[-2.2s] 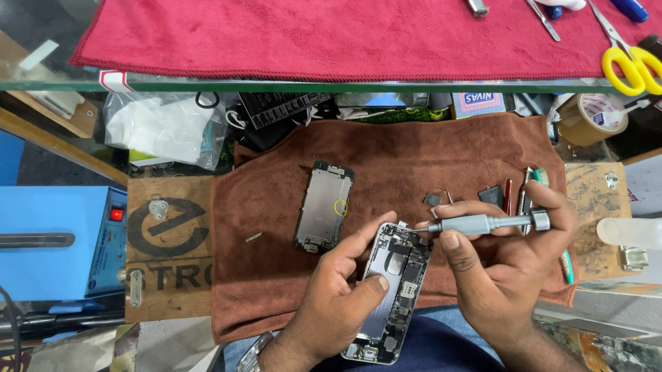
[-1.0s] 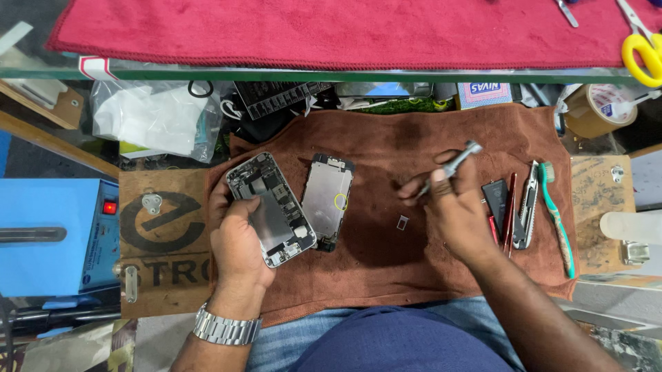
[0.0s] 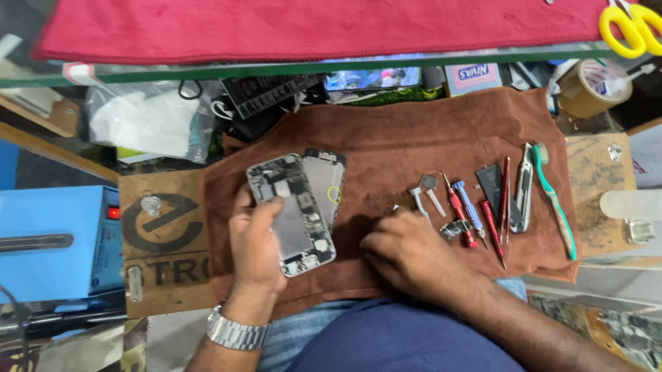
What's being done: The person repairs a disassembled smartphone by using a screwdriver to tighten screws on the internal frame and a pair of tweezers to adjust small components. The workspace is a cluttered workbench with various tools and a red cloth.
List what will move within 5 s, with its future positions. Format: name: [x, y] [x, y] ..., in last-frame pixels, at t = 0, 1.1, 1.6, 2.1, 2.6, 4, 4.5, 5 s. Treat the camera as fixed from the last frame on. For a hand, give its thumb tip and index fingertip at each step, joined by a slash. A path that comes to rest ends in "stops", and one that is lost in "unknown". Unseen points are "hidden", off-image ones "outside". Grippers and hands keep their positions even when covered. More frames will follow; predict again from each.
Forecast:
opened smartphone body: [292, 215] [327, 233] [336, 239] [371, 266] [374, 257] [317, 232] [387, 307] [401, 337]
blue precision screwdriver: [470, 210] [470, 210] [470, 210] [470, 210] [470, 210] [470, 210] [527, 175] [568, 301]
left hand: [275, 200]/[277, 180] [318, 215]/[323, 189] [330, 220]/[334, 187] [370, 253]/[383, 217] [383, 264]/[378, 212] [327, 213]/[308, 191] [387, 265]/[379, 217] [411, 297]/[406, 282]
right hand: [376, 258]/[369, 244] [361, 276]/[356, 251] [402, 232]/[404, 228] [398, 229]/[402, 219] [398, 230]/[396, 215] [484, 220]/[480, 206] [517, 186]/[536, 156] [521, 271]/[478, 264]

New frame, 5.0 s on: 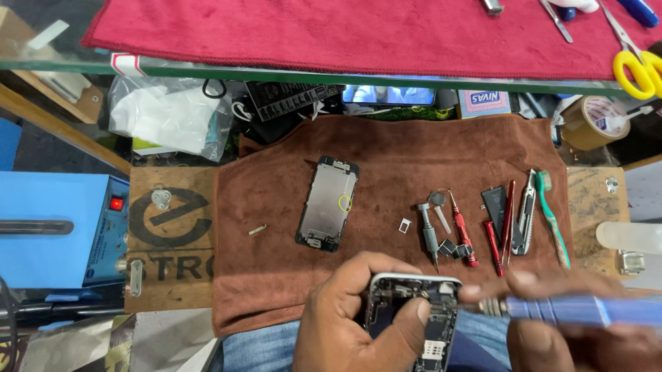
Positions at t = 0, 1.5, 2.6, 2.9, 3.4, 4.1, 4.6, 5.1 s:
opened smartphone body: [414, 341] [406, 343] [404, 318] stops
blue precision screwdriver: [574, 311] [487, 355] [497, 302] [492, 309] stops
left hand: [425, 303]/[419, 289] [420, 315]/[404, 318] [398, 332]/[402, 295] [394, 338]/[416, 277] [394, 335]/[410, 283] [393, 333]/[409, 285] [396, 338]/[406, 291] [396, 339]/[406, 291]
right hand: [524, 285]/[483, 277] [504, 325]/[478, 316] [530, 303]/[522, 264] [517, 313]/[515, 273] [531, 321]/[518, 263] [517, 304]/[518, 254] [521, 355]/[510, 305] [510, 338]/[516, 305]

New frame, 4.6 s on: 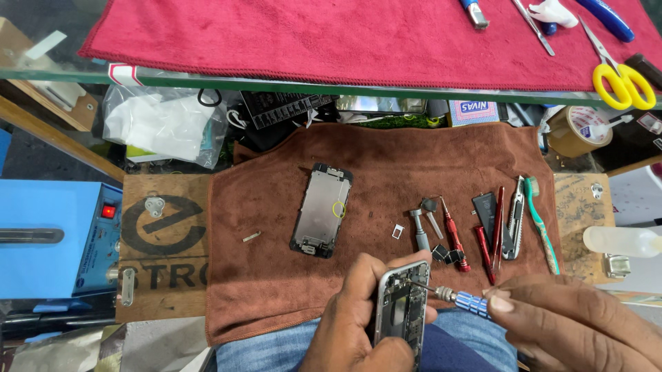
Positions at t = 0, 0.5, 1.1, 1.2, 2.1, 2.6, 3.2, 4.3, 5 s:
opened smartphone body: [401, 320] [402, 322] [403, 324] [405, 326] [402, 326] [356, 306] [309, 250] [336, 269] [333, 269]
grey precision screwdriver: [421, 238] [421, 238] [421, 238] [421, 238] [421, 238] [421, 238] [421, 238] [425, 228] [425, 197]
blue precision screwdriver: [483, 307] [487, 309] [488, 314] [490, 314] [484, 317] [573, 210] [480, 195] [462, 202] [462, 202]
left hand: [393, 339]/[402, 294] [393, 341]/[402, 294] [399, 343]/[403, 289] [401, 345]/[402, 288] [414, 350]/[407, 281] [348, 286]/[351, 222] [292, 205]/[309, 204] [343, 230]/[351, 222] [339, 231]/[348, 225]
right hand: [514, 354]/[502, 305] [503, 338]/[508, 304] [522, 357]/[513, 311] [518, 353]/[511, 304] [505, 358]/[499, 318] [564, 224]/[570, 210] [461, 224]/[457, 213] [426, 238]/[438, 187] [413, 208]/[443, 169]

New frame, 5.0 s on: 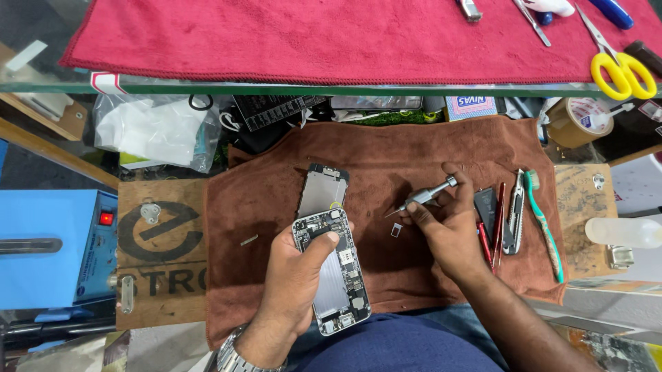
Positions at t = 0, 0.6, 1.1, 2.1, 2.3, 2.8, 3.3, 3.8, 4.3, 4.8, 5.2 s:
opened smartphone body: [332, 272] [341, 279] [355, 299] stops
grey precision screwdriver: [424, 196] [428, 201] [427, 221] [429, 231] [434, 236] [426, 246] [430, 252] stops
left hand: [337, 234]/[346, 227] [348, 240]/[332, 202] [376, 269]/[375, 253] [376, 270]/[374, 264] [376, 270]/[373, 264] [375, 271]/[372, 265] [371, 267]/[368, 265] [371, 268]/[367, 266] [372, 267]/[368, 265] [371, 267]/[367, 265] [374, 267]/[370, 260]
right hand: [413, 208]/[443, 167] [421, 210]/[450, 171] [424, 227]/[445, 179] [421, 239]/[457, 188] [420, 244]/[464, 193] [411, 260]/[459, 203] [415, 266]/[467, 213] [413, 271]/[465, 217] [415, 266]/[468, 213] stops

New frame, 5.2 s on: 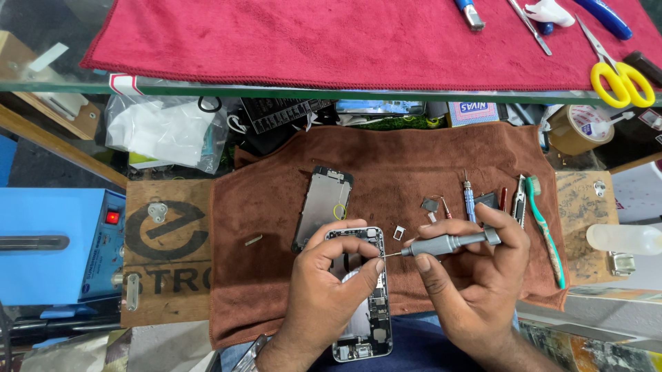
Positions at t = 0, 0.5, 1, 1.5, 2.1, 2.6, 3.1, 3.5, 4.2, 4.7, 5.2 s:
left hand: [382, 264]/[378, 256] [375, 263]/[375, 257] [378, 266]/[375, 260] [379, 265]/[374, 261] [376, 265]/[377, 257] [376, 264]/[377, 258] [375, 262]/[376, 256] [375, 262]/[376, 257] [374, 260]/[364, 223] [372, 257]/[370, 222] [373, 256]/[372, 221]

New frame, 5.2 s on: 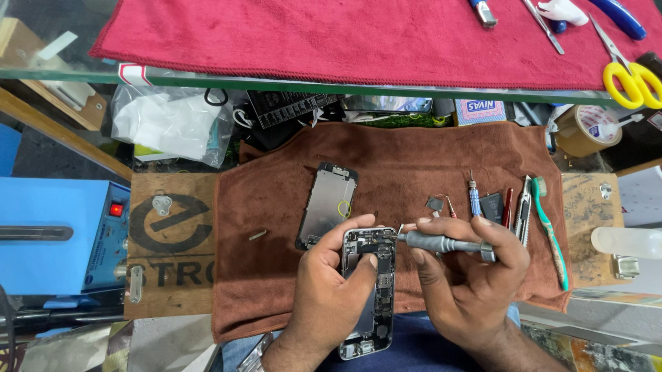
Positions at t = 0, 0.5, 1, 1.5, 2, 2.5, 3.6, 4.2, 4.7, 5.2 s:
opened smartphone body: [367, 293] [370, 291] [368, 285] [364, 280] [363, 279] [364, 279] [363, 276] [363, 274] [355, 271] [345, 280]
grey precision screwdriver: [440, 244] [420, 247] [433, 240] [429, 236] [431, 239] [431, 239] [430, 245] [427, 248] [422, 243] [432, 234]
left hand: [376, 256]/[375, 221] [372, 262]/[373, 217] [370, 260]/[373, 217] [364, 253]/[368, 213] [365, 254]/[369, 214] [365, 254]/[371, 215] [361, 255]/[367, 216] [362, 254]/[368, 215] [352, 245]/[357, 208] [350, 240]/[355, 222]
right hand: [418, 258]/[475, 222] [430, 256]/[440, 238] [442, 232]/[437, 203] [435, 241]/[428, 206] [439, 245]/[437, 203] [433, 242]/[431, 208] [436, 247]/[436, 210] [431, 249]/[430, 217] [423, 255]/[428, 239] [438, 241]/[440, 229]

